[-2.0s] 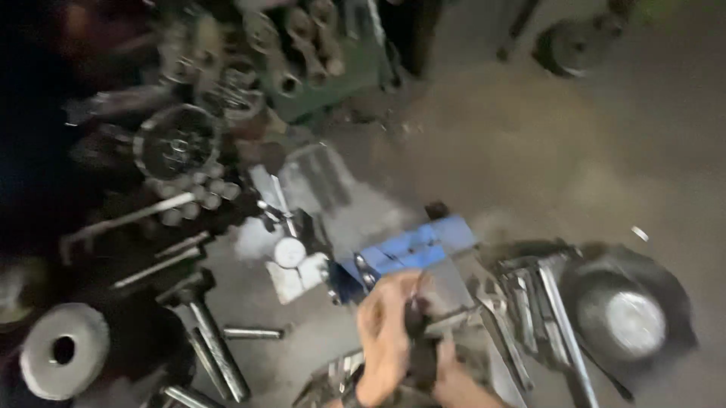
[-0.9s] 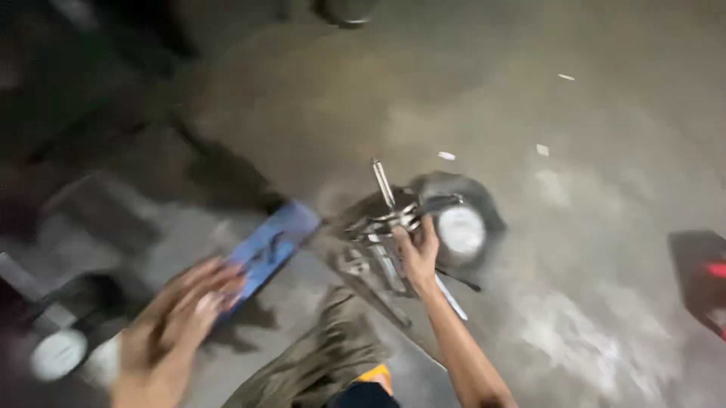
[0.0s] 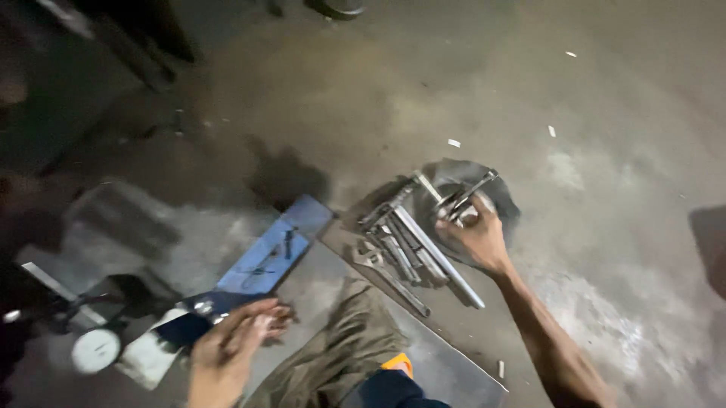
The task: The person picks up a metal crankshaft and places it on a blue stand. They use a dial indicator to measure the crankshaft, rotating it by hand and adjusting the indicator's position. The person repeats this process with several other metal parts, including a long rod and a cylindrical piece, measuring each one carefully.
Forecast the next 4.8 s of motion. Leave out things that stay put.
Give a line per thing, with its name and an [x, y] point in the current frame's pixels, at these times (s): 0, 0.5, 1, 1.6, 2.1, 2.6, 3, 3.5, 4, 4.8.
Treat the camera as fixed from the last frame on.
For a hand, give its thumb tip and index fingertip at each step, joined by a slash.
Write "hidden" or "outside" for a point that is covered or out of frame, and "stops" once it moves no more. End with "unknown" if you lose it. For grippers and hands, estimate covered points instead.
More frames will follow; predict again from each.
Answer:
metal crankshaft with connecting rod: [456, 209] [214, 341] [179, 362] [199, 342] [217, 335] stops
left hand: [262, 322]/[271, 308] [161, 401]/[152, 386] [165, 406]/[157, 393] [185, 381]/[185, 376] [201, 381]/[172, 368] [195, 384]/[168, 368] [198, 384]/[172, 368] [193, 386]/[171, 368] stops
right hand: [441, 225]/[457, 195] [269, 332]/[252, 293] [204, 343]/[178, 334] [224, 324]/[204, 318] [276, 261]/[289, 273] [280, 271]/[285, 271] [281, 264]/[279, 264] [282, 272]/[286, 271] [284, 280]/[276, 266] [283, 275]/[277, 265]

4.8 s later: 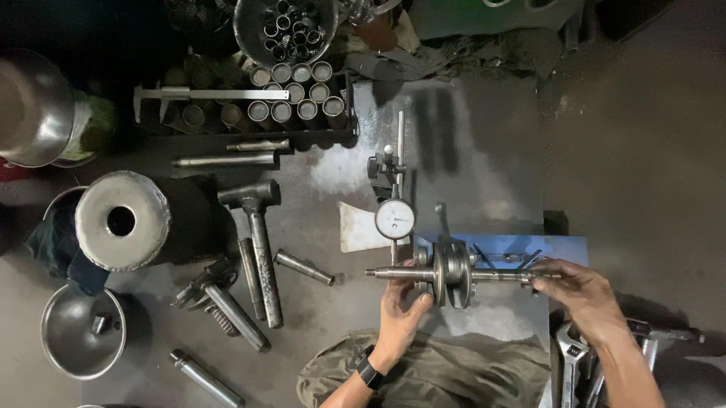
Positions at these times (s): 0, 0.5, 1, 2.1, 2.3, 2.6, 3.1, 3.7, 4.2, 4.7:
left hand: [431, 296]/[413, 261] [431, 296]/[413, 263] [422, 297]/[409, 268] [416, 299]/[408, 274] [415, 300]/[409, 275] [413, 304]/[408, 275] [411, 305]/[408, 276] [415, 296]/[409, 273] [428, 300]/[414, 270] [400, 279]/[410, 283]
right hand: [538, 287]/[535, 272] [532, 290]/[534, 267] [536, 284]/[535, 269] [532, 271]/[526, 279] [531, 278]/[525, 267] [540, 263]/[531, 276] [536, 271]/[529, 260] [531, 281]/[530, 262] [539, 270]/[535, 282] [541, 278]/[539, 286]

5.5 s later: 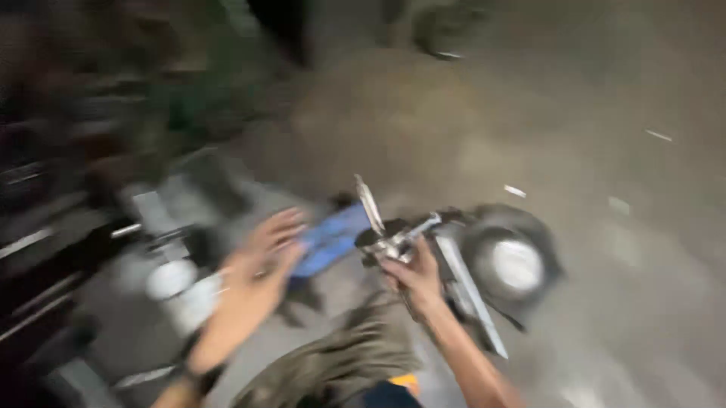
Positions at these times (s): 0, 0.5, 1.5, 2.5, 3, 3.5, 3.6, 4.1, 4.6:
metal crankshaft with connecting rod: [388, 246] [641, 237] [313, 284] [264, 298] [278, 298] stops
left hand: [300, 249]/[296, 219] [248, 282]/[259, 257] [259, 305]/[257, 285] [240, 329]/[241, 326] [263, 333]/[238, 313] [261, 331]/[236, 312] stops
right hand: [394, 264]/[403, 240] [618, 242]/[656, 228] [369, 293]/[364, 254] [293, 285]/[282, 272] [340, 249]/[346, 262] [338, 258]/[341, 261] [340, 261]/[340, 260] [334, 267]/[329, 251] [340, 261]/[339, 258]

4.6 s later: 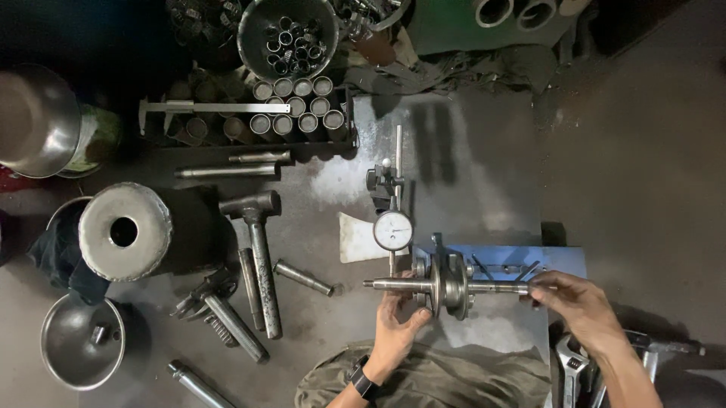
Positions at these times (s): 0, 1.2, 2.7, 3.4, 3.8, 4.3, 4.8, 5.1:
metal crankshaft with connecting rod: [449, 286] [449, 284] outside [643, 405] [463, 320] [447, 306] [445, 302] [442, 299]
left hand: [430, 311]/[412, 275] [399, 291]/[403, 290] [397, 233]/[411, 214] [566, 373]/[572, 341] [407, 324]/[407, 305] [403, 311]/[403, 308] [420, 328]/[403, 290] [419, 324]/[403, 289]
right hand: [533, 295]/[529, 289] [489, 301]/[494, 279] outside outside/[705, 374] [516, 343]/[510, 316] [489, 321]/[482, 300] [541, 302]/[534, 314] [526, 299]/[524, 311]

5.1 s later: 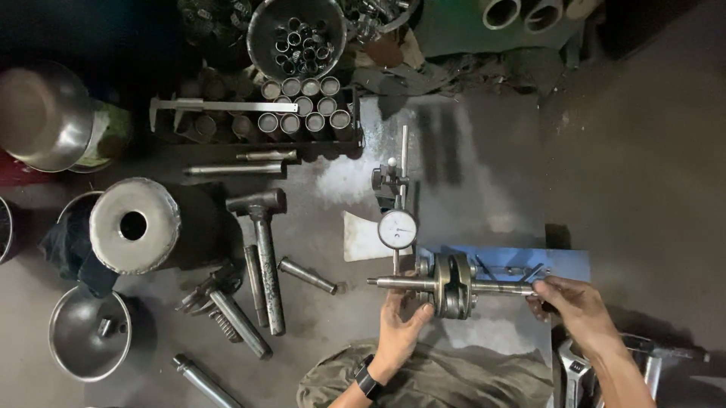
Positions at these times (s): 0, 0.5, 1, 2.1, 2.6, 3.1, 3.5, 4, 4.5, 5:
metal crankshaft with connecting rod: [453, 286] [453, 287] [457, 288] outside [460, 374] [458, 333] [441, 318] [447, 296] stops
left hand: [431, 308]/[414, 275] [433, 307]/[416, 274] [426, 307]/[415, 284] [490, 250]/[513, 271] [424, 311]/[427, 301] [413, 293]/[419, 301] [417, 294]/[419, 289] [438, 307]/[428, 282] stops
right hand: [536, 287]/[534, 299] [534, 302]/[533, 280] [536, 288]/[531, 290] [541, 407]/[514, 376] [492, 315]/[493, 301] [474, 304]/[474, 290] [496, 352]/[484, 314] [534, 275]/[528, 297] [519, 301]/[520, 277] [516, 296]/[514, 280]

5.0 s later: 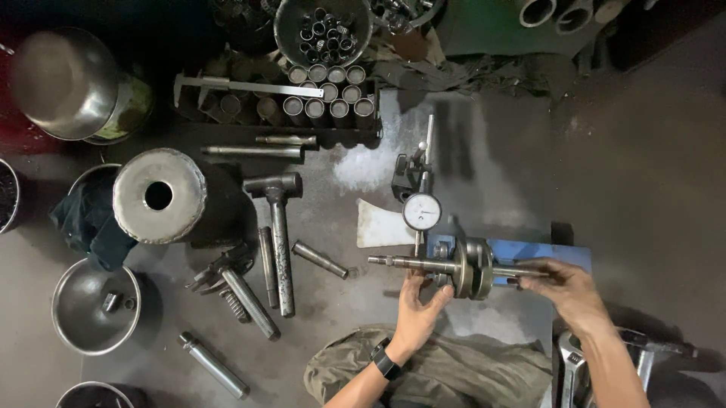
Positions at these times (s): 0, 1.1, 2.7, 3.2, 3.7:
metal crankshaft with connecting rod: [473, 269] [474, 269] [520, 245] stops

